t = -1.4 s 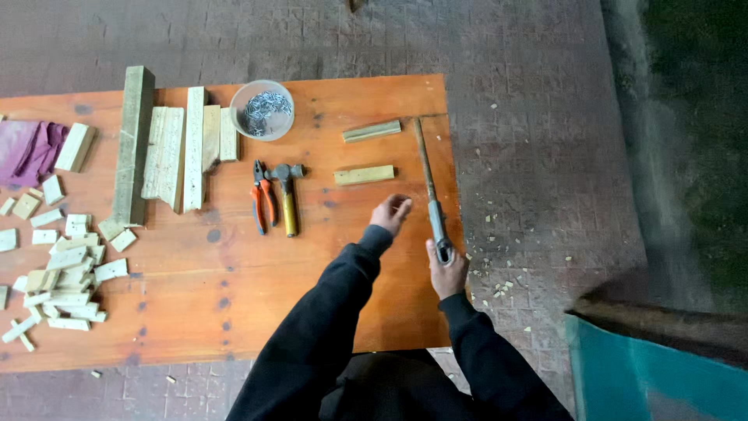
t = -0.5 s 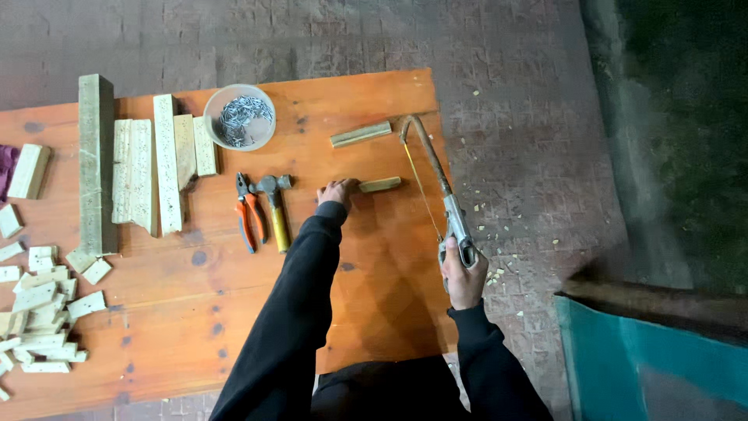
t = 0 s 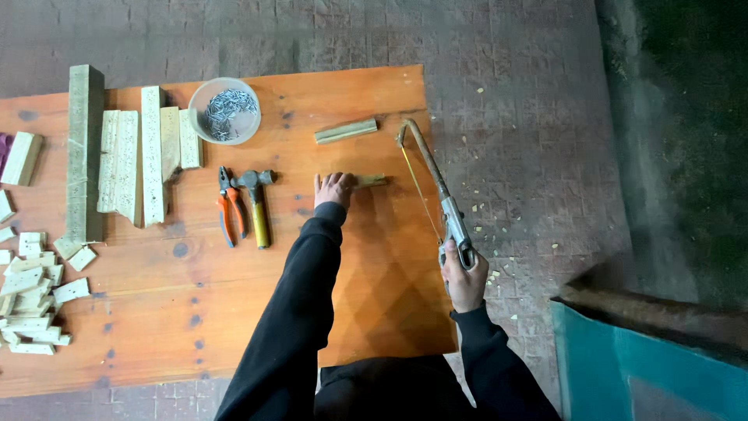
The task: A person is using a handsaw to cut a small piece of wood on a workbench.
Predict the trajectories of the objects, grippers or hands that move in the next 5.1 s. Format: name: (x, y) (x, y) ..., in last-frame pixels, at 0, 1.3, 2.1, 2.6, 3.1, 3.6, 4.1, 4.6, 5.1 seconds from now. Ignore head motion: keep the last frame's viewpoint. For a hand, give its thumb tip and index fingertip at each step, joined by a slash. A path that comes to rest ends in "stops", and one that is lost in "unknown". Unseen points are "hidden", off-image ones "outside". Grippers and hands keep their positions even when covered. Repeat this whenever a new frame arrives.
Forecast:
hacksaw with grey handle: (446, 199) (490, 198) (485, 190) (470, 157) (471, 161) (468, 159) (478, 160) (464, 149) (461, 142)
small tan wooden block: (360, 181) (423, 190) stops
left hand: (352, 189)/(351, 180) (423, 172)/(408, 172) (425, 163)/(417, 171) (423, 168)/(416, 175) (424, 167)/(418, 173) (421, 172)/(417, 174) (422, 170)/(416, 175) (419, 176)/(416, 175) (424, 197)/(419, 176)
right hand: (449, 242)/(444, 270) (486, 238)/(481, 263) (480, 231)/(478, 256) (465, 194)/(462, 209) (463, 201)/(459, 216) (459, 196)/(459, 211) (467, 200)/(465, 212) (456, 186)/(457, 193) (454, 182)/(453, 188)

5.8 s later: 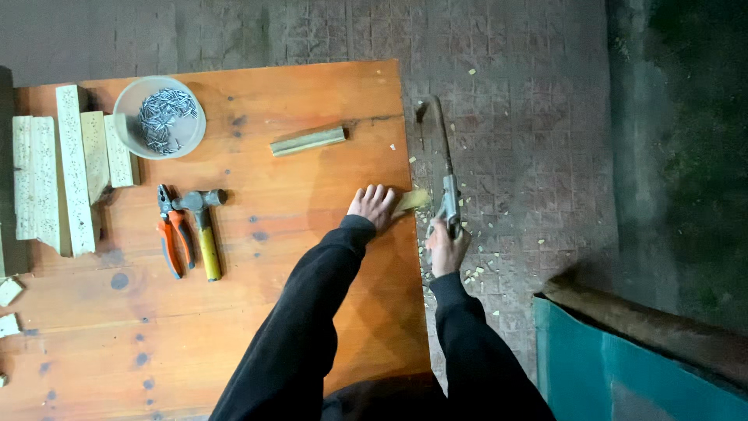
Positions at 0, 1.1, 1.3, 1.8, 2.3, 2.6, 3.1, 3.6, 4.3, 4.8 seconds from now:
hacksaw with grey handle: (450, 177) (452, 225) (448, 226) (441, 158) (450, 225) (449, 217) (454, 203) (439, 156) (453, 205) (444, 168)
right hand: (433, 217)/(431, 230) (441, 275)/(436, 304) (434, 272)/(430, 296) (425, 199)/(435, 204) (437, 276)/(436, 306) (433, 266)/(430, 295) (443, 250)/(437, 265) (425, 199)/(421, 212) (442, 247)/(448, 271) (426, 212)/(426, 228)

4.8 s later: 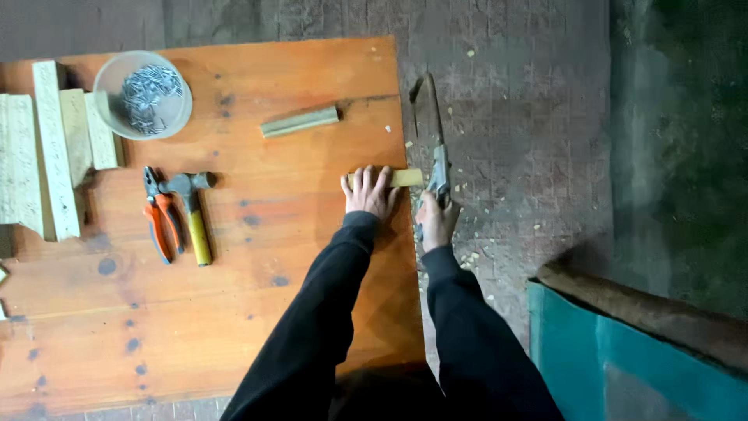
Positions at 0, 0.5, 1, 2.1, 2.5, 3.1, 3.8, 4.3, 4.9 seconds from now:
hacksaw with grey handle: (441, 147) (440, 147) (440, 154) (466, 219) (462, 224) (464, 224) (462, 227) (434, 137) (446, 181)
right hand: (422, 194)/(422, 210) (423, 190)/(422, 207) (422, 200)/(420, 217) (453, 275)/(455, 301) (448, 282)/(452, 308) (451, 283)/(451, 309) (446, 287)/(448, 315) (417, 179)/(420, 186) (430, 219)/(435, 242)

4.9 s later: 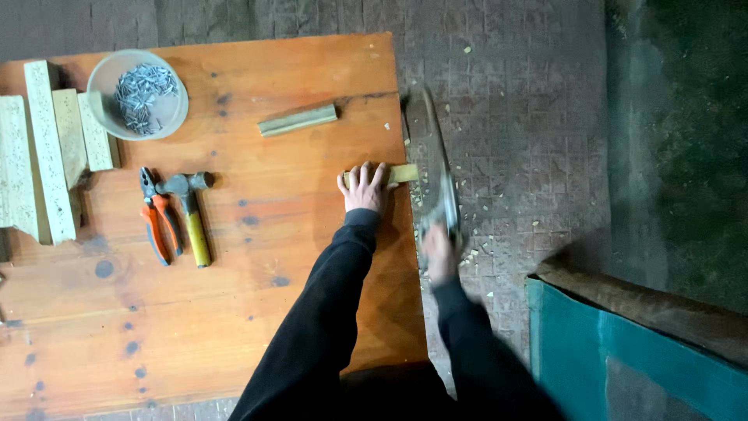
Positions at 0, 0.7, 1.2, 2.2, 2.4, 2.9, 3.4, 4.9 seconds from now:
hacksaw with grey handle: (448, 175) (455, 234) (431, 145) (446, 160) (446, 148) (460, 211) (443, 131) (447, 152)
right hand: (432, 215)/(438, 237) (441, 295)/(443, 319) (420, 190)/(419, 200) (427, 203)/(429, 217) (432, 193)/(430, 204) (441, 262)/(440, 283) (426, 177)/(431, 187) (429, 195)/(429, 211)

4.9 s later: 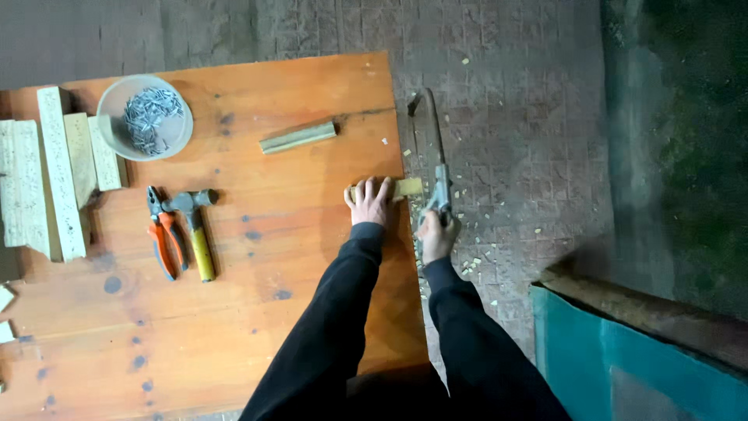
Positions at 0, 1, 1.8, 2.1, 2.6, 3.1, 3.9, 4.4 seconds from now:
hacksaw with grey handle: (442, 165) (440, 158) (449, 169) (458, 199) (430, 136) (447, 166) (449, 168) (449, 200)
right hand: (425, 207)/(425, 222) (431, 207)/(430, 215) (444, 215)/(442, 229) (450, 253)/(451, 273) (420, 176)/(423, 185) (432, 212)/(431, 226) (434, 208)/(447, 212) (440, 256)/(439, 279)

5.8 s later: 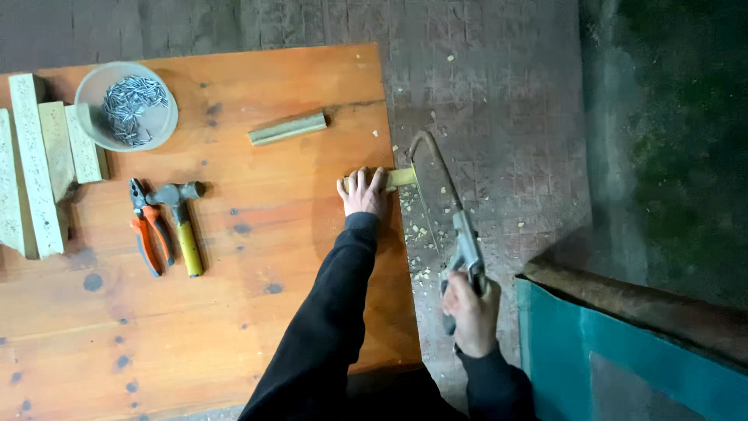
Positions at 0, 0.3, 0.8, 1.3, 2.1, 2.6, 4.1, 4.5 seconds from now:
hacksaw with grey handle: (460, 213) (431, 152) (431, 152) (470, 220) (419, 122) (443, 186) (426, 137) (428, 149)
right hand: (453, 277)/(450, 290) (420, 197)/(421, 206) (418, 201)/(421, 211) (460, 282)/(462, 303) (414, 161)/(426, 164) (431, 240)/(433, 260) (414, 176)/(428, 177) (416, 198)/(417, 209)

